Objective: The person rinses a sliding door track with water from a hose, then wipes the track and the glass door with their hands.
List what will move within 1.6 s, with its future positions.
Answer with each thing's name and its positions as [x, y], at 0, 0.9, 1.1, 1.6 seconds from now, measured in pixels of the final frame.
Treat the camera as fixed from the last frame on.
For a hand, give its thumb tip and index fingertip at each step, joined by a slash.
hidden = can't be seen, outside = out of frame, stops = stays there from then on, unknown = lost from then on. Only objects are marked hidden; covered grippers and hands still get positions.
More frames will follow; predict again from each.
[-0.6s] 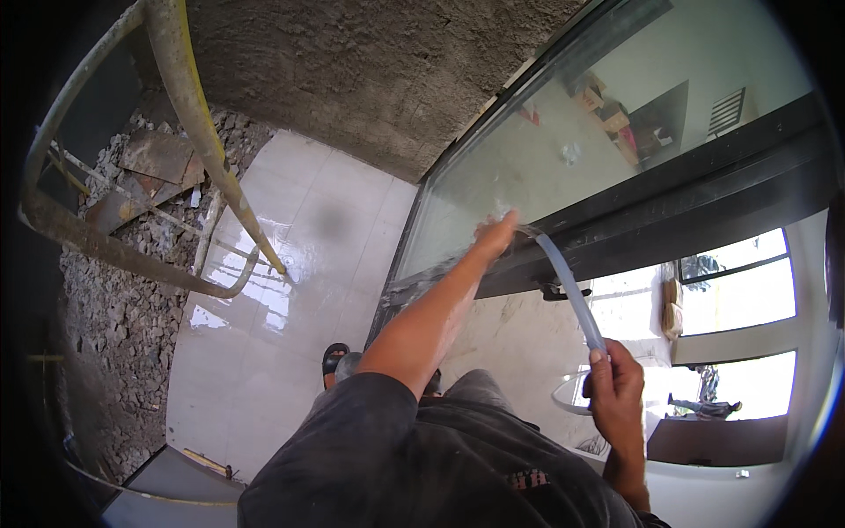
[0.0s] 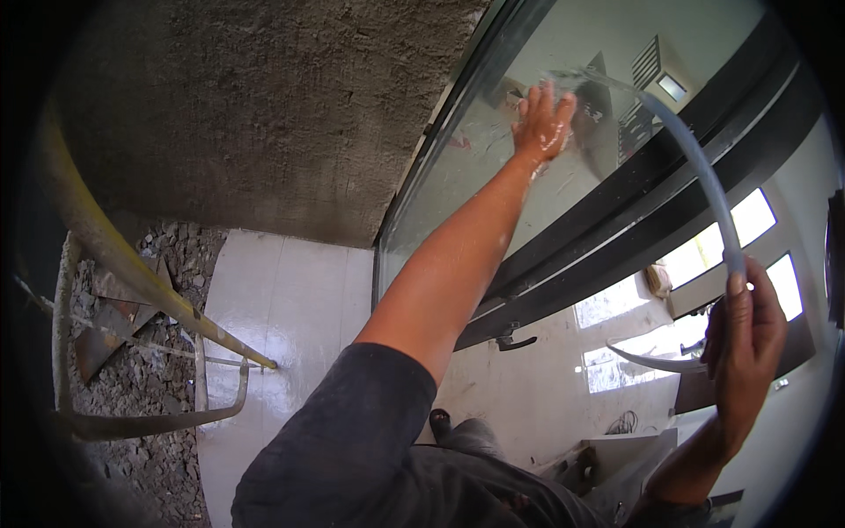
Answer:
translucent water hose: [720, 209] [717, 322] [740, 304] [720, 195]
left hand: [576, 122]/[551, 98] [583, 261]/[558, 213] [600, 202]/[574, 165] [520, 192]/[498, 185]
right hand: [739, 285]/[732, 268] [733, 393]/[727, 387] [746, 372]/[742, 353] [723, 255]/[722, 246]

